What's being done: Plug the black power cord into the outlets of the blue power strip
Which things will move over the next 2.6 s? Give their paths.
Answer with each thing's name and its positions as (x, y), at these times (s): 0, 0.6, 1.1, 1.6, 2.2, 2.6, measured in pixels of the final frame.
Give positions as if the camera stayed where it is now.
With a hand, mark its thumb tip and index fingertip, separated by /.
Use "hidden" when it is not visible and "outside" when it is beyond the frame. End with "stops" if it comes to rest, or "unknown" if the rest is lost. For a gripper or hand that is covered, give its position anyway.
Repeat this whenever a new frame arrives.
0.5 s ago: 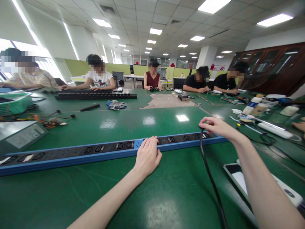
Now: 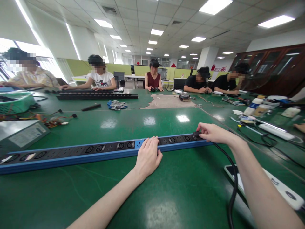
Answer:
black power cord: (235, 173) (235, 191) (235, 192) (236, 199) (225, 159) (247, 168)
right hand: (201, 135)/(198, 133) (200, 135)/(199, 132) (197, 135)/(197, 134) (197, 136)/(197, 134) (197, 135)/(198, 134) (218, 120)/(219, 118)

